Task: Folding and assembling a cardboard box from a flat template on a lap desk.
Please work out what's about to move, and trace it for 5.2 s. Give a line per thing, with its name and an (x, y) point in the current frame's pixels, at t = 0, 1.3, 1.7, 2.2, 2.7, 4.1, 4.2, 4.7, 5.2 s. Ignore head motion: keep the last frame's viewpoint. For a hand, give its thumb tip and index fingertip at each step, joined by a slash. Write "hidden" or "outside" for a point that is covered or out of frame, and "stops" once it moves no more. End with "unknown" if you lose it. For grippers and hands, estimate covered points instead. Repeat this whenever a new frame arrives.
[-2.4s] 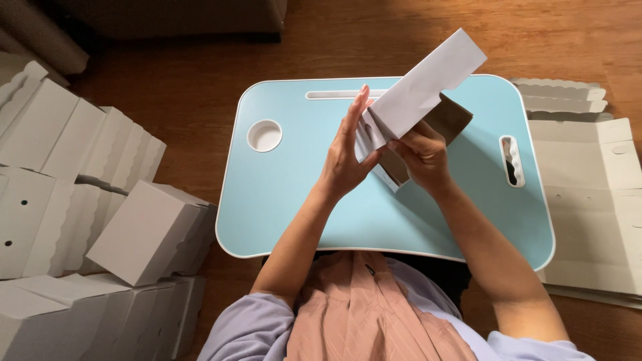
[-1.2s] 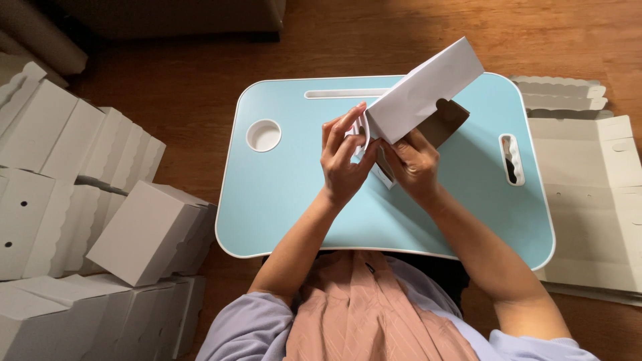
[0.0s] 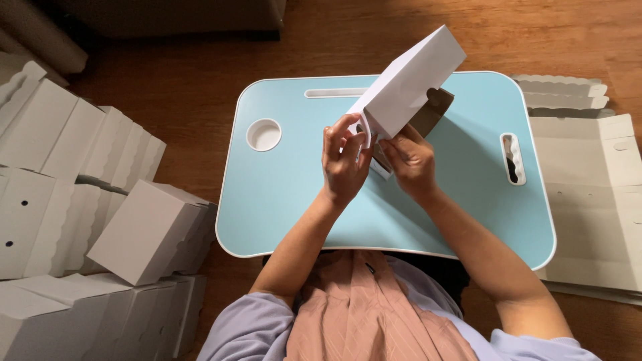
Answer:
white cardboard box: (403, 104) (405, 104) (407, 104) (409, 109) (410, 110) (394, 129) stops
left hand: (374, 129)/(366, 140) (374, 133)/(370, 135) (376, 137)/(378, 133) (374, 137)/(377, 134) (381, 140)/(380, 134) (330, 124)/(329, 96) (331, 121)/(328, 95) (326, 123)/(327, 93) (322, 122)/(323, 91)
right hand: (377, 140)/(378, 148) (384, 136)/(380, 127) (387, 136)/(383, 125) (380, 143)/(376, 130) (380, 150)/(378, 130) (411, 124)/(453, 69) (409, 122)/(446, 72) (427, 113)/(436, 92) (438, 113)/(438, 126)

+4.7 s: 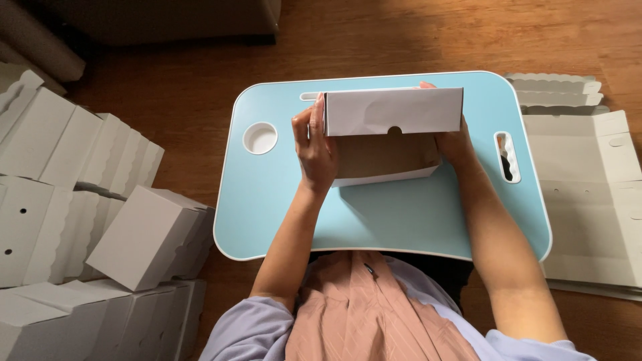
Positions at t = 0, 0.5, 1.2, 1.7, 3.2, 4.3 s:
white cardboard box: (389, 132) (388, 133) (383, 138) (384, 132) (390, 146) (388, 153)
left hand: (322, 125)/(322, 95) (318, 125)/(318, 94) (321, 133)/(323, 107) (321, 132)/(323, 107) (294, 156)/(297, 117) (341, 193)/(339, 155)
right hand: (423, 113)/(432, 92) (435, 113)/(435, 126) (433, 110)/(439, 129) (433, 106)/(447, 130) (474, 143)/(468, 108) (424, 200)/(449, 159)

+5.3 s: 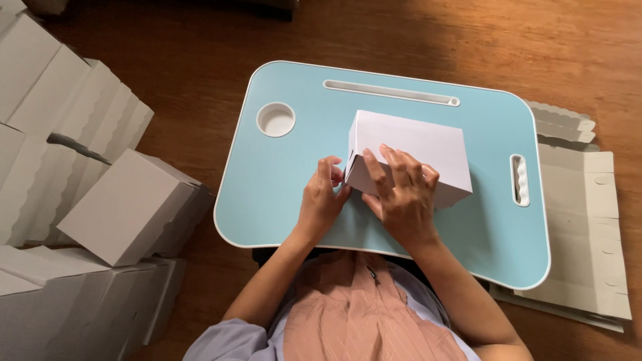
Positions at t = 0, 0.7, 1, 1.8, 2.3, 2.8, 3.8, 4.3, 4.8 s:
white cardboard box: (408, 157) (414, 164) (416, 164) (419, 167) (422, 164) (430, 166) (431, 169) (436, 167) (421, 165)
left hand: (348, 186)/(338, 164) (351, 180)/(355, 177) (355, 178)/(362, 178) (354, 180)/(348, 184) (349, 191)/(355, 181) (358, 200)/(368, 204) (350, 197)/(355, 187) (409, 189)/(414, 150) (379, 197)/(391, 163)
right hand: (360, 184)/(362, 152) (349, 190)/(371, 156) (351, 196)/(380, 157) (358, 191)/(376, 164) (366, 187)/(382, 163) (371, 193)/(406, 161) (374, 199)/(379, 178) (483, 179)/(502, 155) (447, 187)/(455, 163)

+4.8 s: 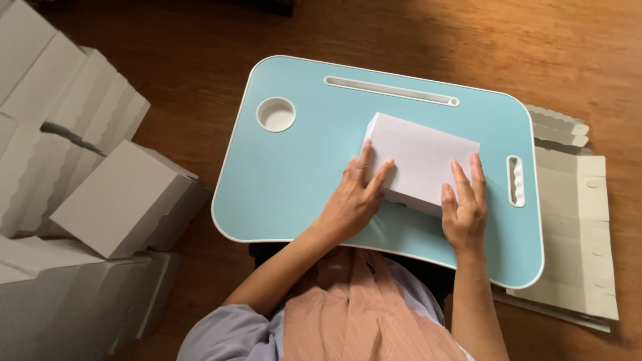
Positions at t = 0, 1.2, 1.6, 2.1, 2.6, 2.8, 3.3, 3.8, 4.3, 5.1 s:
white cardboard box: (419, 162) (120, 177) (57, 225) (102, 229) stops
flat cardboard box template: (564, 229) (564, 229) (564, 229) (564, 229) (564, 229) (564, 229) (564, 229) (564, 229) (564, 229) (609, 125)
left hand: (377, 194)/(390, 160) (159, 224)/(98, 216) (156, 243)/(112, 234) (185, 243)/(162, 223) (287, 193)/(278, 165) (316, 177)/(310, 147) (384, 149)/(379, 119) (387, 147)/(383, 118) (360, 118)/(356, 85) (324, 84)/(311, 52)
right hand: (445, 185)/(452, 161) (192, 185)/(173, 164) (135, 219)/(102, 202) (188, 210)/(163, 185) (313, 151)/(316, 128) (348, 141)/(354, 118) (417, 132)/(428, 112) (500, 161)/(509, 144) (485, 193)/(494, 189) (467, 143)/(470, 141)

